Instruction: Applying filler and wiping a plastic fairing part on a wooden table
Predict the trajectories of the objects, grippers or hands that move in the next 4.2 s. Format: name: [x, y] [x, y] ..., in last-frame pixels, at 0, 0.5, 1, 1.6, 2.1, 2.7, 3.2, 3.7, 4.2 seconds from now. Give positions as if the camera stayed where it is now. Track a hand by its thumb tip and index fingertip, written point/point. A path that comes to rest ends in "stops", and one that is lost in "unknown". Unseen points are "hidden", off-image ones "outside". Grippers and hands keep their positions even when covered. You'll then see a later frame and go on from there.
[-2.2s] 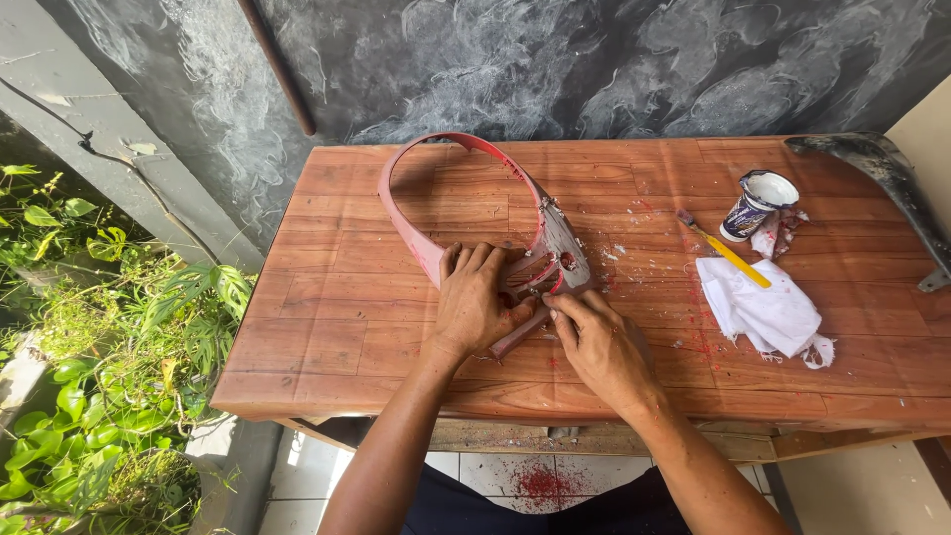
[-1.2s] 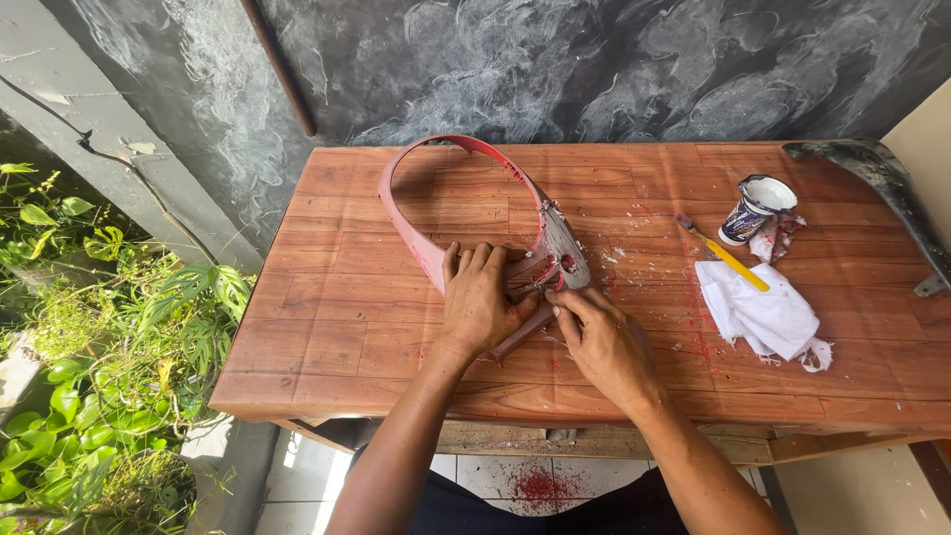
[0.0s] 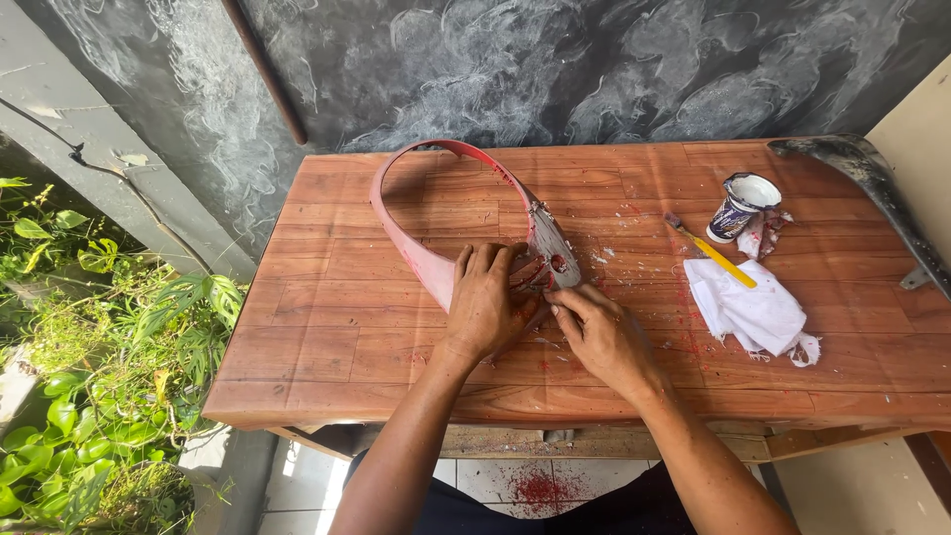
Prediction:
red plastic fairing: [516, 265] [523, 265] [522, 271] [508, 287] [504, 288] [502, 293] [494, 291] [489, 289] [475, 283]
orange utility knife: [545, 288] [563, 282] [567, 282] [555, 296] [543, 296] [537, 284] [529, 289] [530, 273] [533, 273]
left hand: [540, 305]/[524, 253] [543, 298]/[517, 252] [529, 335]/[518, 239] [526, 321]/[507, 259] [523, 312]/[505, 261] [501, 319]/[494, 255] [499, 307]/[480, 278] [495, 306]/[479, 256] [497, 304]/[457, 238]
right hand: [558, 308]/[550, 303] [571, 293]/[561, 294] [577, 285]/[562, 268] [565, 297]/[553, 288] [550, 294]/[541, 294] [533, 290]/[521, 287] [526, 291]/[514, 292] [514, 273]/[503, 274] [512, 284]/[502, 285]

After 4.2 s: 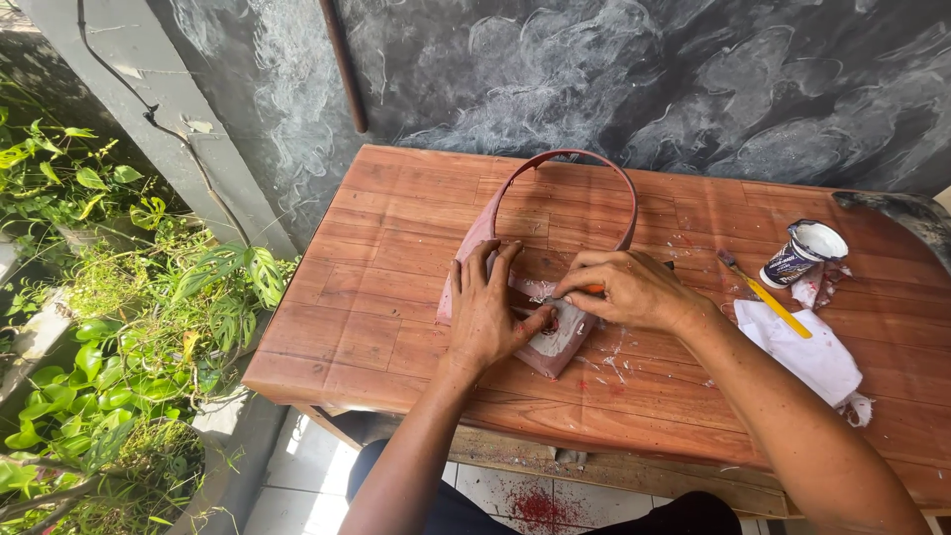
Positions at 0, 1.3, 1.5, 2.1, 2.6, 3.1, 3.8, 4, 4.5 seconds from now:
orange utility knife: [593, 288] [531, 248] [510, 248] [500, 244] [509, 263] [509, 253] [619, 249] [626, 247] [618, 245]
left hand: [551, 313]/[521, 243] [488, 247]/[492, 246] [484, 259]/[485, 237] [484, 264]/[488, 242] [484, 266]/[490, 243] [489, 267]/[497, 246] stops
right hand: [570, 296]/[559, 296] [552, 244]/[546, 253] [519, 242]/[515, 247] [504, 242]/[507, 250] [514, 260]/[516, 270] [509, 252]/[509, 261] [514, 258]/[511, 266] [521, 268]/[518, 274] [516, 258]/[516, 263]

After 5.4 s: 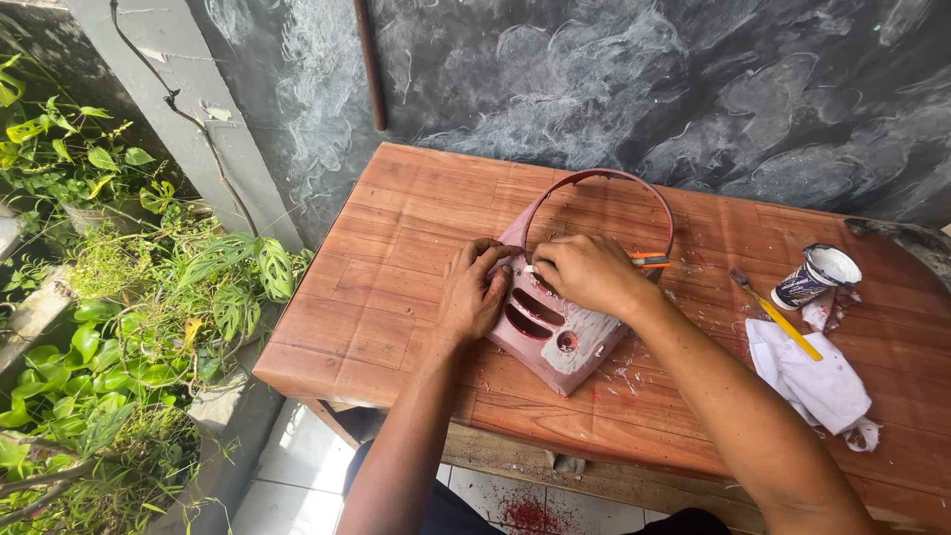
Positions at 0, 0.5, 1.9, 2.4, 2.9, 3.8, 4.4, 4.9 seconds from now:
orange utility knife: [643, 259] [644, 266] [635, 269] [638, 263] [641, 271] [650, 270] [649, 266] [661, 269]
right hand: [543, 265]/[544, 269] [539, 271]/[544, 275] [536, 273]/[527, 269] [537, 282]/[536, 279] [538, 280]/[533, 275] [544, 285]/[538, 281] [545, 277]/[540, 276] [556, 283]/[551, 286]

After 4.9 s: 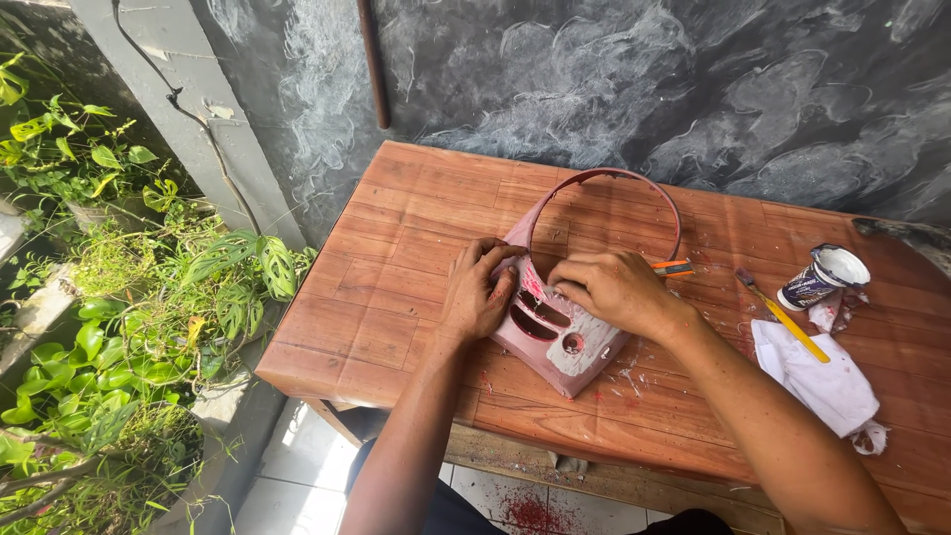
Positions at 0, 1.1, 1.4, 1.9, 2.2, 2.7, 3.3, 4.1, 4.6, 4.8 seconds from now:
orange utility knife: [666, 269] [657, 265] [674, 266] [663, 262] [660, 264] [673, 264] [676, 261] [687, 268] [670, 265] [683, 269]
left hand: [510, 272]/[523, 253] [513, 272]/[525, 258] [516, 269]/[526, 256] [525, 272]/[531, 253] [530, 274]/[541, 260] stops
right hand: [559, 282]/[554, 286] [548, 277]/[544, 278] [567, 290]/[563, 291] [554, 277]/[550, 278] [554, 268]/[549, 270] [567, 280]/[559, 283] [570, 284]/[566, 288] [578, 287]/[574, 293] [562, 283]/[560, 282] [574, 291]/[573, 292]

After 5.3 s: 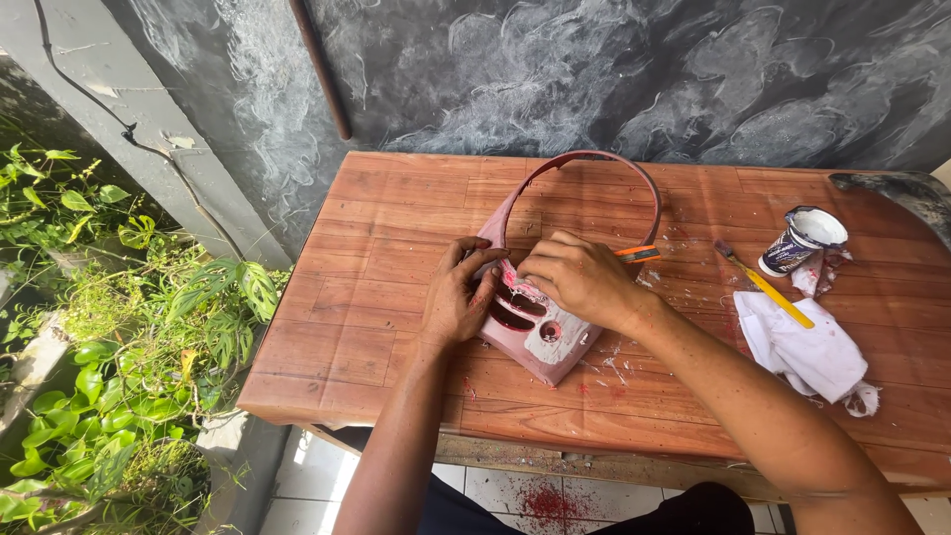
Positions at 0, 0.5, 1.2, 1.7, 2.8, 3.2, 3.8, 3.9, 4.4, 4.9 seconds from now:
orange utility knife: [635, 254] [656, 261] [662, 273] [646, 261] [652, 261] [664, 263] [637, 244] [641, 245] [632, 246] [634, 242]
right hand: [529, 276]/[523, 275] [551, 289]/[547, 297] [555, 297]/[555, 303] [542, 282]/[541, 283] [547, 285]/[547, 285] [560, 289]/[556, 291] [534, 279]/[538, 280] [537, 279]/[539, 283] [530, 276]/[531, 279] [535, 276]/[531, 281]

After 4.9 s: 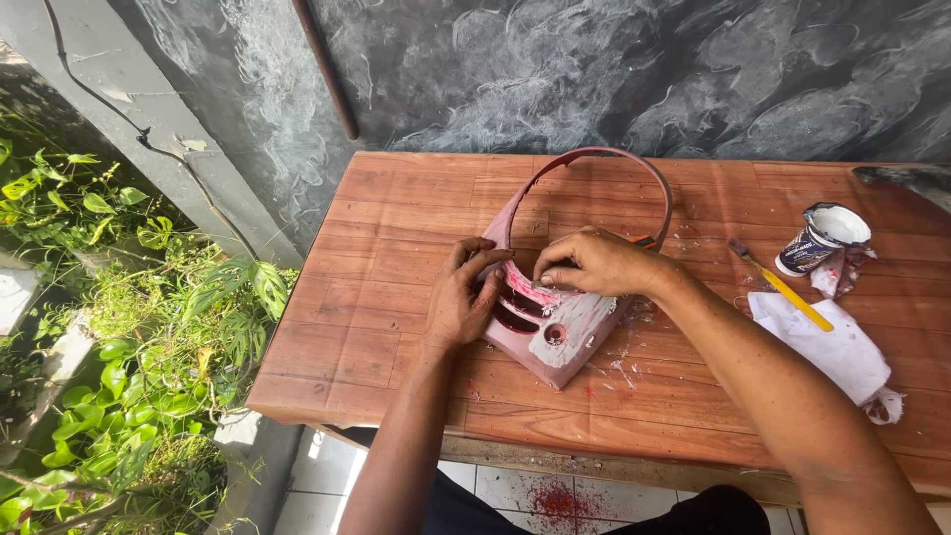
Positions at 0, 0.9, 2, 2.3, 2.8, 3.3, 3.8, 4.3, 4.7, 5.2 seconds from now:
red plastic fairing: [539, 300] [541, 297] [542, 297] [546, 298] [529, 277] [539, 294] [564, 287] [573, 283] [574, 285] [548, 282]
orange utility knife: [642, 242] [539, 278] [710, 283] [610, 273] [627, 289] [673, 298] [734, 356] stops
white cloth: [825, 346] [825, 346] [825, 346] [825, 346] [825, 346] [825, 346] [825, 346] [788, 316] [818, 282] [599, 283]
left hand: [497, 272]/[511, 255] [497, 272]/[512, 255] [507, 278]/[519, 268] [552, 312]/[527, 260] [592, 340]/[577, 285] [596, 357]/[598, 334] [580, 325]/[565, 266] [594, 316]/[577, 258] [579, 355]/[559, 251] [555, 363]/[526, 239]
right hand: [539, 277]/[535, 282] [533, 275]/[535, 283] [588, 248]/[587, 257] [612, 266]/[604, 275] [615, 282]/[615, 277] [631, 274]/[636, 274] [693, 302]/[709, 287] [806, 346]/[830, 306] [847, 316]/[854, 259] [587, 296]/[564, 277]

